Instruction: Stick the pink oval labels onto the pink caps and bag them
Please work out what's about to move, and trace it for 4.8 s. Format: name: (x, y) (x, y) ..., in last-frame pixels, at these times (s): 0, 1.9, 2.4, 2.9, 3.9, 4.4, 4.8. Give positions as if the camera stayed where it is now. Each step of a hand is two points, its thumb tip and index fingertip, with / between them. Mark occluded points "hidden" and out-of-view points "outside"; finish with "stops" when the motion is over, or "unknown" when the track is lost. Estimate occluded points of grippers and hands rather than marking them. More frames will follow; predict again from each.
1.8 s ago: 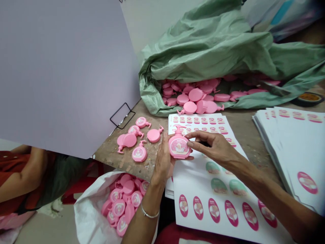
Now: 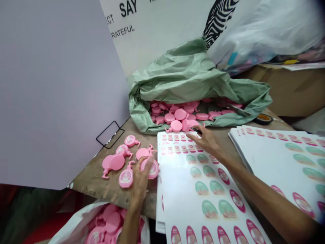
pink plastic cap: (150, 168) (135, 165) stops
pink plastic cap: (191, 125) (175, 179) (176, 175) (170, 180) (171, 186) (177, 185) (176, 184)
white sticker sheet: (203, 190) outside (281, 183) stops
pink oval label: (152, 168) (135, 164) stops
left hand: (154, 159)/(153, 159) (182, 173)/(174, 167) (179, 167)/(177, 165) (174, 171)/(172, 169) (173, 175)/(174, 174) (164, 168)/(175, 167) (163, 169)/(175, 167)
right hand: (185, 134)/(190, 129) outside (239, 177)/(237, 179) (200, 180)/(200, 180) (188, 178)/(194, 181) (187, 183)/(183, 177) (185, 182)/(183, 177)

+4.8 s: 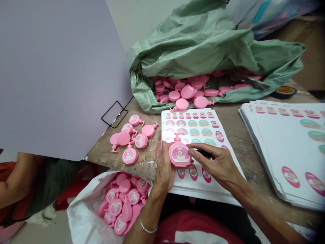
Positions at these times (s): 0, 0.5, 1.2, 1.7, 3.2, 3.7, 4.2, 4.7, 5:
pink plastic cap: (179, 154) (179, 154) (179, 153) (180, 154) (149, 140) stops
pink plastic cap: (201, 102) (201, 102) (201, 102) (201, 102) (169, 137) (169, 137) (173, 140) stops
pink oval label: (180, 154) (180, 154) (180, 153) (180, 153) (149, 139) stops
pink oval label: hidden hidden hidden hidden (170, 153) (169, 153) (175, 140) stops
right hand: (188, 151)/(186, 148) (188, 151)/(186, 147) (188, 150)/(187, 147) (182, 151)/(189, 129) (179, 148)/(180, 150) (174, 151)/(179, 151) (181, 136)/(179, 134) stops

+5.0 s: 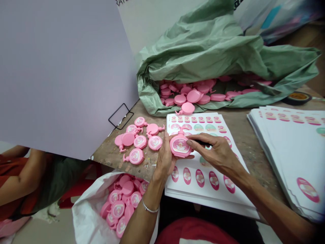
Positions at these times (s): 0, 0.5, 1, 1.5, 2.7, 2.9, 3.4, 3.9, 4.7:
pink plastic cap: (180, 146) (180, 145) (176, 147) hidden (153, 129) stops
pink plastic cap: (188, 108) (188, 108) (188, 108) (184, 109) (180, 134) (179, 139) (183, 142) stops
pink oval label: hidden hidden hidden hidden (188, 146) (194, 136) (185, 142) stops
left hand: (167, 131)/(181, 131) (167, 131)/(182, 131) (186, 144)/(178, 139) (167, 132)/(162, 124) unknown
right hand: (189, 142)/(185, 138) (188, 141)/(185, 139) (188, 134)/(195, 121) (177, 113)/(186, 112) (194, 143)/(200, 144) (200, 135)/(201, 134) (193, 138)/(189, 137) stops

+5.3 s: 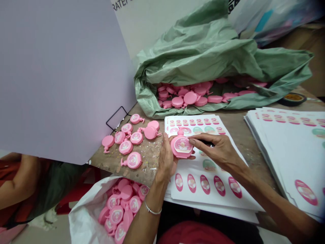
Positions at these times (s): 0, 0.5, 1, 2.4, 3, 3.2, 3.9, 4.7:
pink plastic cap: (181, 146) (181, 147) (181, 146) (144, 147) stops
pink plastic cap: (190, 98) (190, 98) (190, 98) (164, 137) (172, 139) (172, 139) (172, 138) (178, 142)
pink oval label: (183, 146) (181, 146) (182, 146) (144, 147) (144, 147) (144, 147) hidden hidden
pink oval label: hidden hidden hidden (177, 153) (177, 153) (177, 153) (179, 143) (179, 142)
left hand: (165, 132)/(183, 133) (165, 132)/(182, 133) (172, 133)/(183, 134) (167, 129)/(164, 126) (174, 133)/(172, 131) (175, 133)/(173, 132) (169, 128)/(173, 128) (164, 128)/(182, 130)
right hand: (190, 142)/(186, 140) (189, 142)/(187, 139) (189, 141)/(189, 139) (184, 139)/(186, 141) (185, 149)/(186, 151) (185, 149)/(187, 152) (187, 143)/(187, 138) (188, 140)/(185, 136)

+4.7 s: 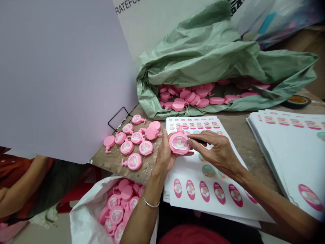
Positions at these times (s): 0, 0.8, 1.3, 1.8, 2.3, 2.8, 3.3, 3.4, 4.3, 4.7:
pink plastic cap: (179, 143) (179, 143) (179, 143) (179, 143) (178, 143) (178, 144) (179, 143) (179, 142) (162, 146) (157, 147)
pink plastic cap: (178, 105) (178, 105) (178, 105) (178, 105) (178, 105) (178, 105) (178, 105) (178, 105) (172, 116) (173, 142)
right hand: (190, 141)/(187, 138) (189, 141)/(186, 138) (190, 141)/(187, 137) (193, 138)/(190, 135) (188, 141)/(186, 136) (189, 141)/(186, 136) (190, 140)/(188, 135) (192, 138)/(192, 130) (173, 125)/(171, 111) (196, 134)/(195, 133)

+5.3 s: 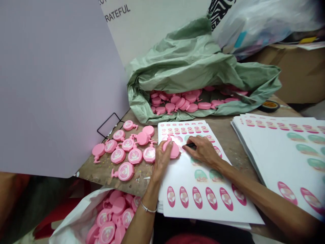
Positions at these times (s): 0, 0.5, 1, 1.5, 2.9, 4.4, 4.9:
pink plastic cap: (171, 149) (172, 150) (173, 150) (174, 151) (137, 140) (136, 146) (136, 146)
pink oval label: hidden (176, 148) (174, 150) (174, 150) hidden (136, 145) (136, 145)
left hand: (173, 141)/(173, 141) (160, 139)/(173, 139) (159, 139)/(174, 137) (158, 138)/(175, 138) (144, 138)/(137, 133) unknown
right hand: (185, 146)/(188, 147) (183, 144)/(181, 140) (181, 147)/(179, 146) (181, 147)/(179, 145) (186, 105)/(191, 107) (177, 148)/(178, 149) (175, 148)/(177, 147)

